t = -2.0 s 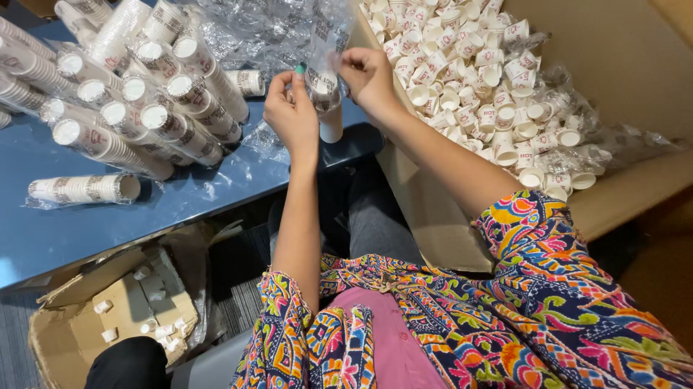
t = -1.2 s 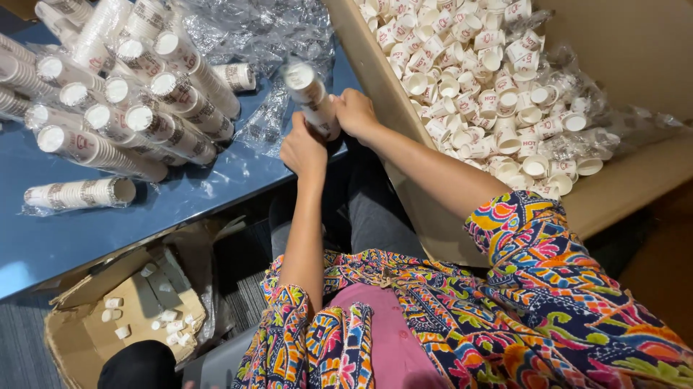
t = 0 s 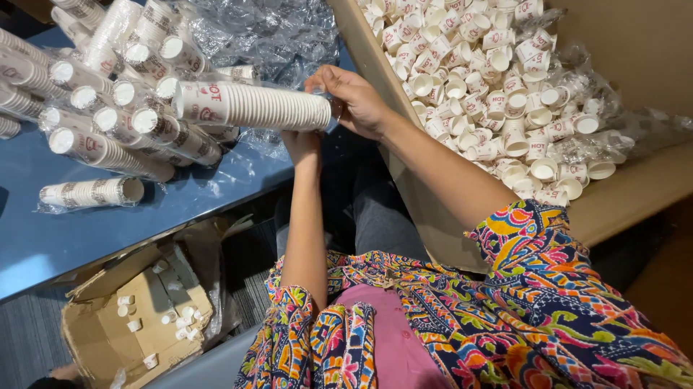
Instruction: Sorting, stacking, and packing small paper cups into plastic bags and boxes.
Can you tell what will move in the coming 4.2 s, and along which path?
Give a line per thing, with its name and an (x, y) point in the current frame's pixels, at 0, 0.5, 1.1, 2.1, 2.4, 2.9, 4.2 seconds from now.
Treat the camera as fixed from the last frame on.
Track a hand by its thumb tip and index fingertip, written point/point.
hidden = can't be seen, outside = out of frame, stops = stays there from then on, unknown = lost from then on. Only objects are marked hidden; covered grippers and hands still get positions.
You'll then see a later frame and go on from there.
tall stack of paper cups: (253, 106) (273, 143) (329, 160) (334, 159) (321, 133) (174, 176) hidden
clear plastic cup sleeve: (258, 106) (273, 143) (327, 158) (333, 157) (320, 129) (175, 176) hidden
left hand: (308, 109)/(308, 106) (252, 118)/(304, 97) (283, 113)/(294, 117) (287, 109)/(272, 90) (338, 144)/(303, 112) (211, 170)/(177, 193) (489, 146)/(499, 120)
right hand: (329, 67)/(314, 85) (316, 73)/(306, 86) (296, 102)/(305, 96) (314, 98)/(309, 112) (323, 115)/(317, 127) (315, 123)/(312, 114) (467, 127)/(464, 115)

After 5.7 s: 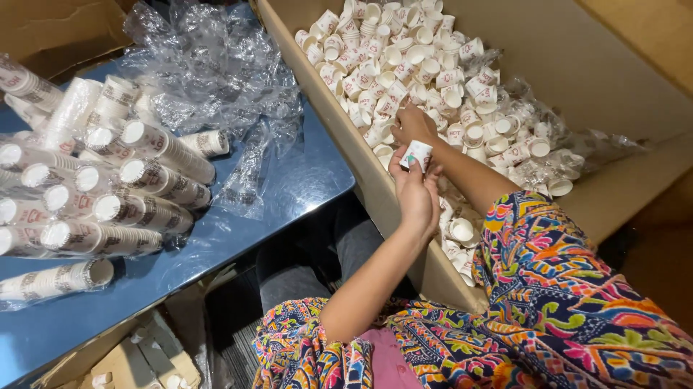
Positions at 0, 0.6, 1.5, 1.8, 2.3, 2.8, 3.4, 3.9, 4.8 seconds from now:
short stack of paper cups: (416, 157) (429, 160) (419, 166) (416, 161) (419, 161) (435, 169) (426, 166) (435, 161) (433, 171)
white paper cup with red print: hidden hidden hidden hidden (461, 136) (439, 162) hidden hidden hidden
left hand: (416, 158)/(410, 145) (421, 162)/(416, 150) (402, 169)/(404, 155) (401, 166)/(404, 153) (407, 165)/(404, 154) (414, 158)/(423, 148) (414, 164)/(413, 152) (429, 162)/(425, 147) (423, 167)/(421, 156)
right hand: (393, 129)/(399, 119) (454, 158)/(453, 151) (372, 55)/(379, 45) (394, 146)/(393, 145) (468, 148)/(456, 119) (448, 173)/(421, 157) (458, 154)/(458, 143) (463, 149)/(451, 141) (453, 152)/(442, 130)

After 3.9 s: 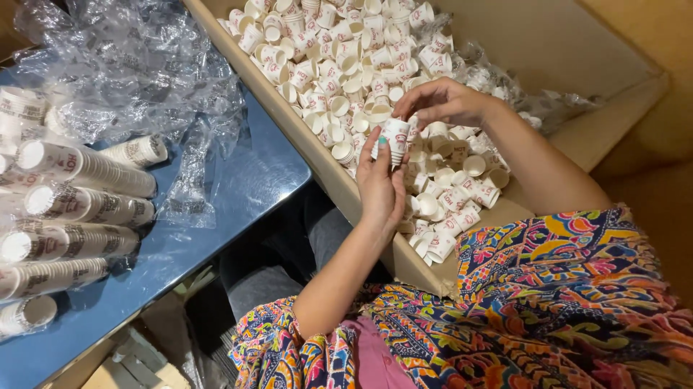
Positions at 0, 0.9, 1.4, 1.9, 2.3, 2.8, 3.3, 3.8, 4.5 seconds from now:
white paper cup with red print: hidden (407, 114) (404, 107) (388, 135) hidden hidden hidden hidden hidden
white paper cup with red print: hidden hidden hidden hidden hidden (417, 106) (407, 114) (398, 125) hidden
left hand: (385, 144)/(380, 128) (380, 149)/(378, 137) (386, 147)/(383, 130) (376, 146)/(370, 137) (373, 147)/(365, 137) (373, 145)/(366, 135) (391, 143)/(382, 127) (392, 144)/(379, 131) (380, 142)/(373, 137)
right hand: (418, 126)/(406, 119) (410, 129)/(397, 108) (414, 112)/(411, 97) (404, 123)/(398, 126) (413, 146)/(402, 144) (414, 129)/(415, 100) (417, 122)/(396, 101) (396, 129)/(391, 113) (420, 88)/(421, 90)

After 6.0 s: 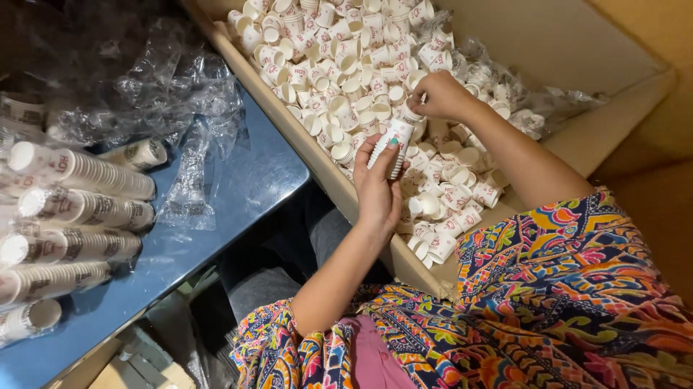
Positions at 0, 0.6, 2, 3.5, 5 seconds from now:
short stack of paper cups: (391, 148) (389, 147) (365, 148) (378, 141) (382, 136)
white paper cup with red print: (413, 110) (392, 113) hidden hidden hidden
left hand: (389, 146)/(379, 135) (385, 145)/(376, 139) (352, 152)/(354, 128) (375, 129)/(382, 116) (380, 141)/(375, 125)
right hand: (414, 112)/(414, 108) (417, 108)/(414, 112) (344, 153)/(345, 155) (468, 160)/(452, 135) (510, 111)/(511, 91)

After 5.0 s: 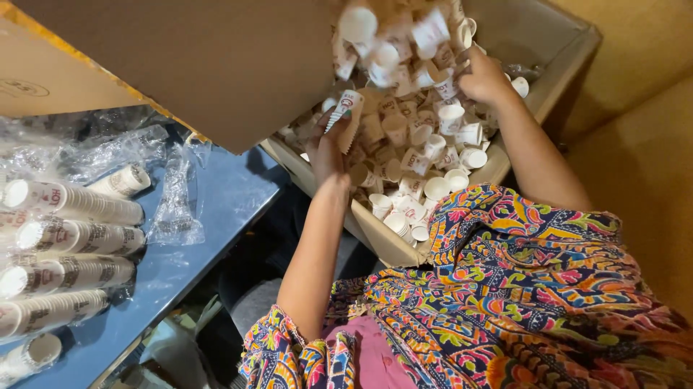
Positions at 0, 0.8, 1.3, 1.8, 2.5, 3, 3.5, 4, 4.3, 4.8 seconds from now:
left hand: (343, 120)/(337, 107) (344, 121)/(340, 108) (341, 122)/(332, 107) (341, 124)/(333, 108) (339, 121)/(329, 106) (340, 121)/(330, 108) (343, 116)/(332, 108) (331, 113)/(331, 107) (346, 110)/(335, 103) (344, 118)/(332, 106)
right hand: (462, 79)/(459, 61) (465, 50)/(461, 31) (445, 49)/(453, 15) (413, 125)/(421, 98) (453, 57)/(460, 27) (481, 27)/(482, 0) (423, 34)/outside (257, 129)/(252, 109) (304, 85)/(291, 57) (371, 56)/(369, 6)

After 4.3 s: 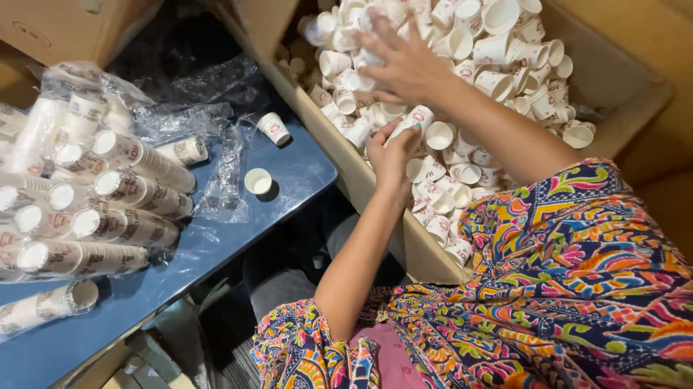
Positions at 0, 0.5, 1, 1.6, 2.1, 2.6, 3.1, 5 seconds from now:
short stack of paper cups: (409, 129) (407, 133) (401, 136) (404, 140) (403, 132) (408, 130) (405, 132) (444, 143)
left hand: (412, 128)/(400, 119) (411, 135)/(399, 122) (406, 136)/(395, 125) (409, 136)/(397, 126) (407, 131)/(395, 119) (408, 131)/(398, 119) (409, 134)/(399, 121) (449, 146)/(443, 139)
right hand: (376, 98)/(370, 71) (441, 81)/(446, 35) (412, 116)/(404, 103) (460, 55)/(483, 23) (455, 91)/(446, 86) (485, 193)/(470, 177) (419, 162)/(439, 150) (587, 69)/(577, 75)

